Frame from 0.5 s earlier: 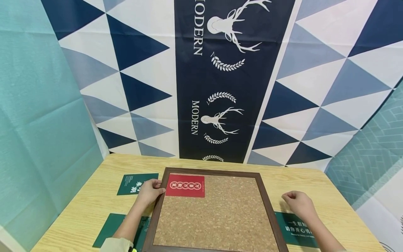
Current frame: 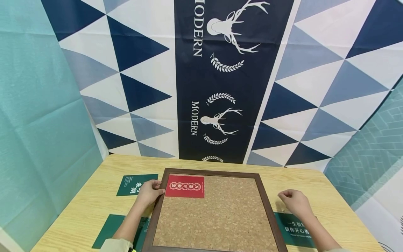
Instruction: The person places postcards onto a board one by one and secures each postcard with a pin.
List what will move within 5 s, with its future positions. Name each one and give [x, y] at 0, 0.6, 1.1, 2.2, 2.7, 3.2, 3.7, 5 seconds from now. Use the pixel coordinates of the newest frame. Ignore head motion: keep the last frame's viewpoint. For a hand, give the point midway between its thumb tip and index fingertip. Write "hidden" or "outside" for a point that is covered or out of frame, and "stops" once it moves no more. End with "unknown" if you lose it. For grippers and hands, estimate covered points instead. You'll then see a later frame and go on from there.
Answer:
right hand: [287, 196] [283, 193] [279, 192] [272, 189] [267, 188] [263, 188] [259, 188] [248, 188]

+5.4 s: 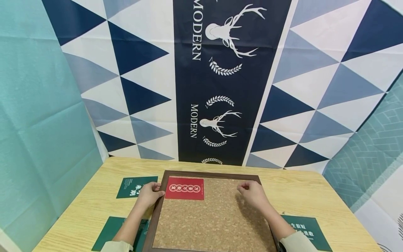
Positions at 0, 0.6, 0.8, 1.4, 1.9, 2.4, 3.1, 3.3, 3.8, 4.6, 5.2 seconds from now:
left hand: [168, 189] [168, 187] [169, 186] [173, 184] [177, 184] [182, 185] [186, 185] [187, 186] [189, 187] [193, 189] [194, 191]
right hand: [245, 189] [243, 189] [242, 189] [239, 189] [236, 189] [233, 189] [228, 190] [227, 191] [223, 192] [218, 195] [216, 196]

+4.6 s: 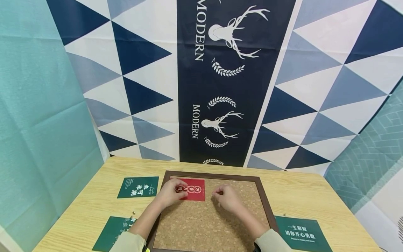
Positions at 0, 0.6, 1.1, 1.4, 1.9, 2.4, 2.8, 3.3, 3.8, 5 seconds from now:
small metal push pin: [211, 197] [209, 198] [207, 199] [206, 199] [204, 199] stops
right hand: [219, 196] [217, 197] [214, 198] [213, 199] stops

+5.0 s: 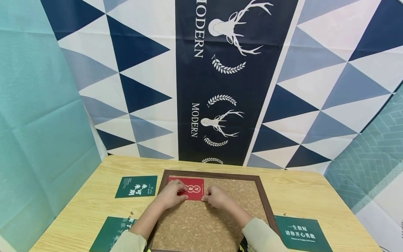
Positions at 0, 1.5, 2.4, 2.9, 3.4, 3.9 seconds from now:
right hand: [210, 201] [211, 201] [213, 201] [211, 201] [216, 194] [228, 188]

